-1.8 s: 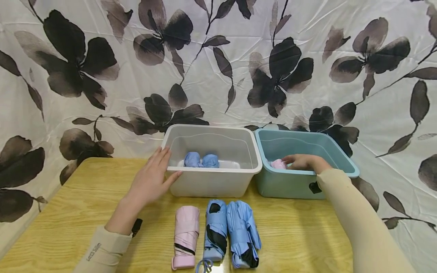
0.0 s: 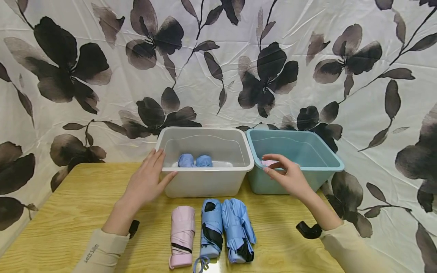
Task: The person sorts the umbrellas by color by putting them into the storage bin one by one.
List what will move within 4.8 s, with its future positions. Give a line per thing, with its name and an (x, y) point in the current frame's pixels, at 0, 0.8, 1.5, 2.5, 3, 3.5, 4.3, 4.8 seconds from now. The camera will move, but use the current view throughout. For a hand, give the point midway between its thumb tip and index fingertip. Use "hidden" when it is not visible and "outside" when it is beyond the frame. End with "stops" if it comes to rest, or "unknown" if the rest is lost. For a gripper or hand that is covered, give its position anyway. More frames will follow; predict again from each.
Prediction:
loosely folded blue umbrella: (238, 230) (237, 230) (237, 230) (236, 224) (243, 193) (247, 160) (230, 135) (220, 145)
right hand: (257, 163) (225, 208) (224, 209) (227, 204) (238, 178) (244, 147) (225, 119) (212, 130)

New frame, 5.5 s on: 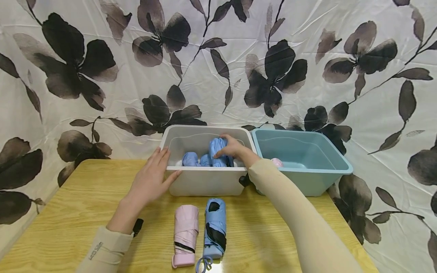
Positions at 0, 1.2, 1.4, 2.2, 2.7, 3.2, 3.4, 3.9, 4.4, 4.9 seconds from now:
loosely folded blue umbrella: (220, 153) (221, 160) (221, 159) (229, 159) stops
rolled blue and black umbrella: (215, 229) (215, 229) (215, 229) (215, 229) (215, 229) (215, 229) (215, 228) (216, 228) (217, 228) (218, 211)
right hand: (211, 146) (210, 156) (211, 155) (217, 149) (221, 178) (207, 207) (204, 208) (204, 209) (206, 207) (211, 192)

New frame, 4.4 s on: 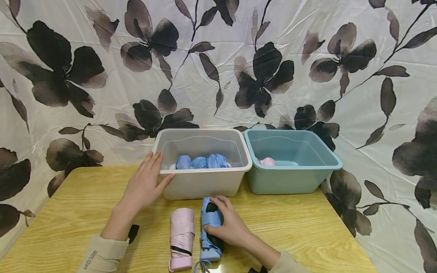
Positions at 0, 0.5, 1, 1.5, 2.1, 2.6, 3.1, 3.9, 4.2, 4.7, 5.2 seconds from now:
rolled blue and black umbrella: (212, 229) (212, 212) (211, 172) (197, 139) (182, 146) (177, 154) (172, 161) stops
right hand: (201, 209) (204, 194) (208, 157) (191, 126) (177, 131) (170, 146) (167, 159) (164, 157) (166, 152) (177, 158) (184, 195)

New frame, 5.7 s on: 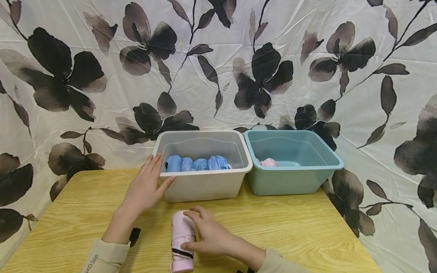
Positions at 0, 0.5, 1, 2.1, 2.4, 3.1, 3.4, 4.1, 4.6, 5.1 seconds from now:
folded pink umbrella: (182, 240) (181, 241) (179, 241) (189, 235) (199, 223) (237, 188) (258, 173) (288, 142) (286, 155) (281, 160)
right hand: (177, 226) (171, 229) (165, 229) (178, 224) (189, 211) (227, 177) (250, 161) (280, 131) (276, 150) (275, 160)

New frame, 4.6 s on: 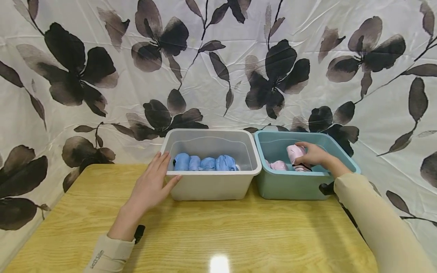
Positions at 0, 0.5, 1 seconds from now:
folded pink umbrella: (298, 158) (293, 163) (291, 165)
right hand: (287, 152) (286, 163) (284, 166)

